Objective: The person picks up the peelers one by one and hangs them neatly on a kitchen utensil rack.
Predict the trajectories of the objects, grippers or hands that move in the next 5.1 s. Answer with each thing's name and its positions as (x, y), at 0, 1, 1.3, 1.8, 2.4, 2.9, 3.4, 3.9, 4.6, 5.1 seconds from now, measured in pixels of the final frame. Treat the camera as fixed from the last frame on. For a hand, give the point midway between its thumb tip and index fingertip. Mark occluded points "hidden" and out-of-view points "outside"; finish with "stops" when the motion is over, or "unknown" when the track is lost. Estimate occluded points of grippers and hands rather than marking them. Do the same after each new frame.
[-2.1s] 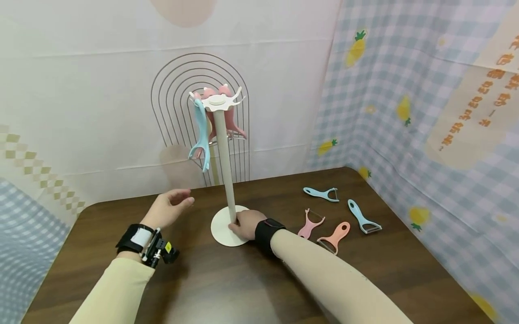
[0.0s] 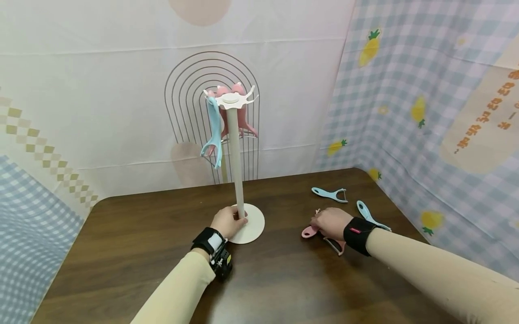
pink peeler: (312, 229) (303, 220) (302, 204) (304, 169) (297, 135) (287, 118) (270, 107) (265, 106) (256, 112) (253, 115)
right hand: (321, 229) (313, 223) (309, 207) (307, 174) (300, 139) (288, 122) (274, 114) (267, 113) (262, 120) (255, 125)

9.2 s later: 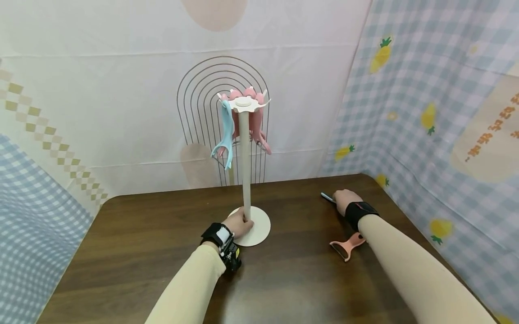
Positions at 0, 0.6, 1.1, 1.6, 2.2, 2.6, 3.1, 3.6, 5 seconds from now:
light blue peeler: (332, 201) (306, 164) (301, 132) (287, 120) (282, 119) (281, 118) (279, 119) (276, 120) (264, 132)
right hand: (338, 204) (308, 167) (303, 138) (289, 126) (284, 125) (284, 125) (282, 127) (280, 128) (296, 152)

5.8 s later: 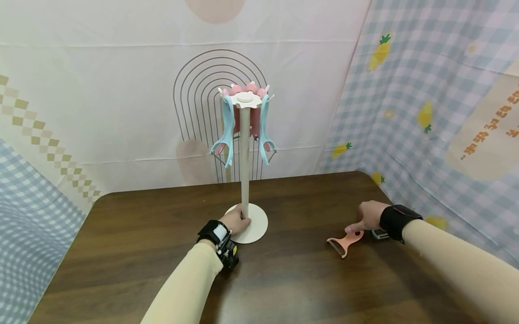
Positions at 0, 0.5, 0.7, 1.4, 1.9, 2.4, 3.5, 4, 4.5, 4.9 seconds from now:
orange peeler: (347, 241) (345, 241) (344, 240) (346, 239) (340, 236) (336, 235) (300, 152) (261, 140) (252, 133) (252, 133)

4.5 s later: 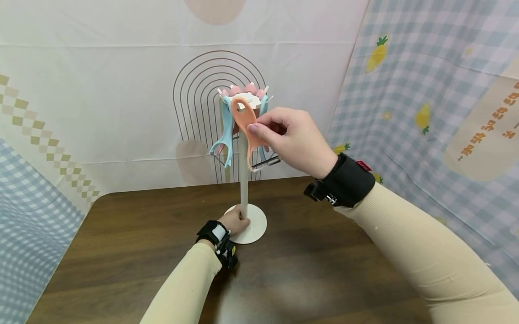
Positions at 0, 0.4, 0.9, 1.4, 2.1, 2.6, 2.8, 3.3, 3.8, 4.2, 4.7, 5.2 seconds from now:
light blue peeler: (361, 213) (361, 213) (361, 213) (361, 213) (361, 213) (361, 213) (374, 223) (373, 223) (375, 221) (373, 220) (370, 220) (364, 210)
right hand: (254, 133) (255, 134) (259, 139) (277, 142) (337, 182) (369, 210) (371, 216) (373, 220) (373, 219) (372, 219) (370, 217) (362, 206)

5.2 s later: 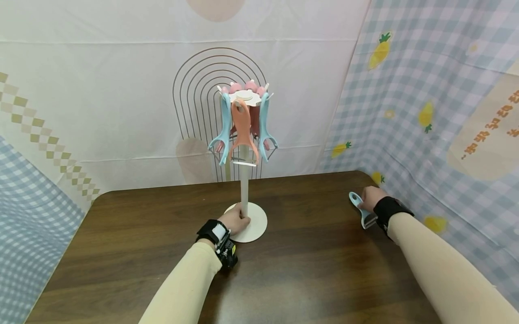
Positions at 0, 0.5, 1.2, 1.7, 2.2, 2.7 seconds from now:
light blue peeler: (362, 209) (345, 174) (310, 148) (290, 144) (271, 130) (264, 132)
right hand: (364, 205) (346, 169) (309, 144) (288, 139) (273, 125) (267, 131)

